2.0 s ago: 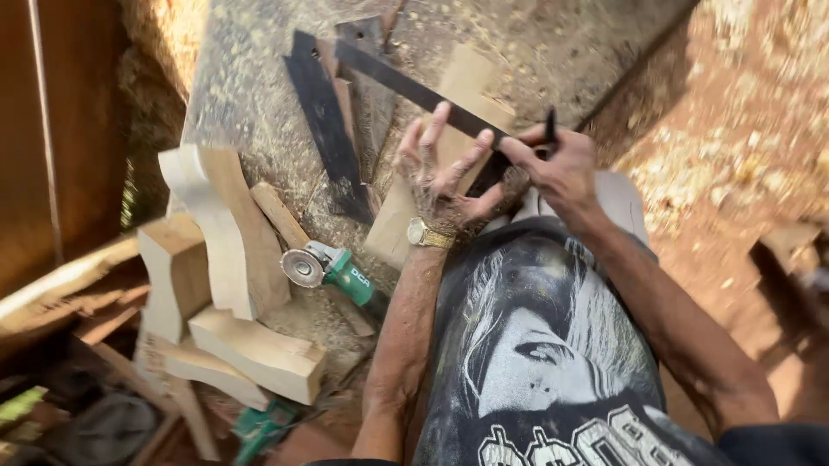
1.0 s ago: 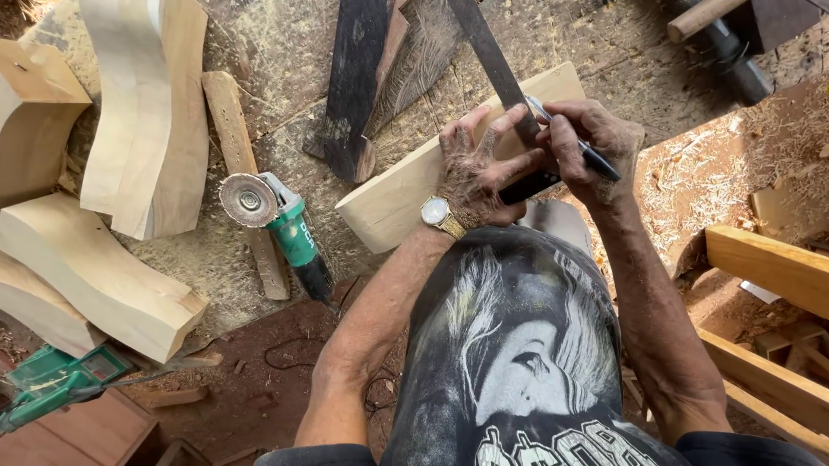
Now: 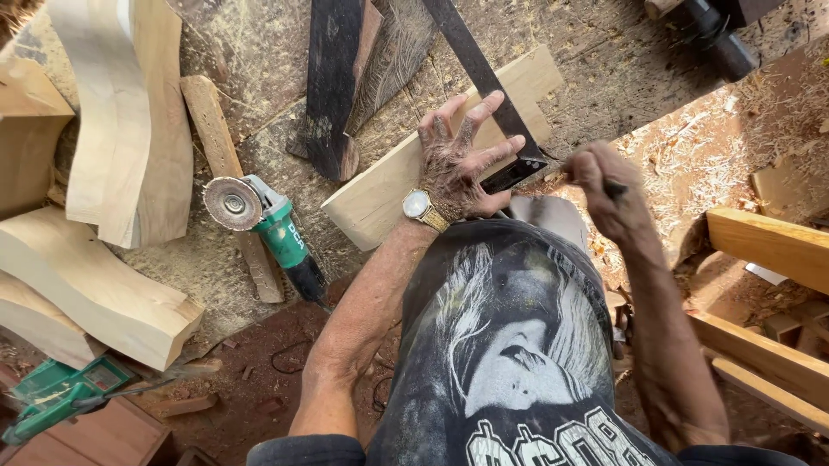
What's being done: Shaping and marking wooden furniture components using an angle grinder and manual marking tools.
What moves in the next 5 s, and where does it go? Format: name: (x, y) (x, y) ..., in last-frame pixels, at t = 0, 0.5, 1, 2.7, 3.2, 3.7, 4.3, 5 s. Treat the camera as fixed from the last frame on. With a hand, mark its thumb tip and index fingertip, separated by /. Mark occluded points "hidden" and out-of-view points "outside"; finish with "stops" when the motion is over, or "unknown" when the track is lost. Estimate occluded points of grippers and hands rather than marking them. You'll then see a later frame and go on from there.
metal try square with black handle: (490, 85) (781, 150) (713, 163) (539, 187) (544, 188) (544, 181) (549, 176) (556, 179)
black and silver pen: (604, 184) (767, 227) (705, 226) (587, 197) (592, 195) (597, 192) (628, 196) (641, 195)
pale wooden furniture leg with rounded scroll end: (434, 153) (450, 139) (492, 178) hidden hidden hidden (457, 187) (459, 190)
left hand: (502, 195)/(518, 145) (423, 180)/(409, 130) (452, 219)/(454, 162) unknown
right hand: (582, 156)/(570, 173) (767, 196)/(745, 218) (701, 202)/(668, 218) (560, 204)/(540, 190) (565, 204)/(543, 191) (563, 195)/(559, 204) (596, 195)/(599, 207) (606, 197)/(612, 210)

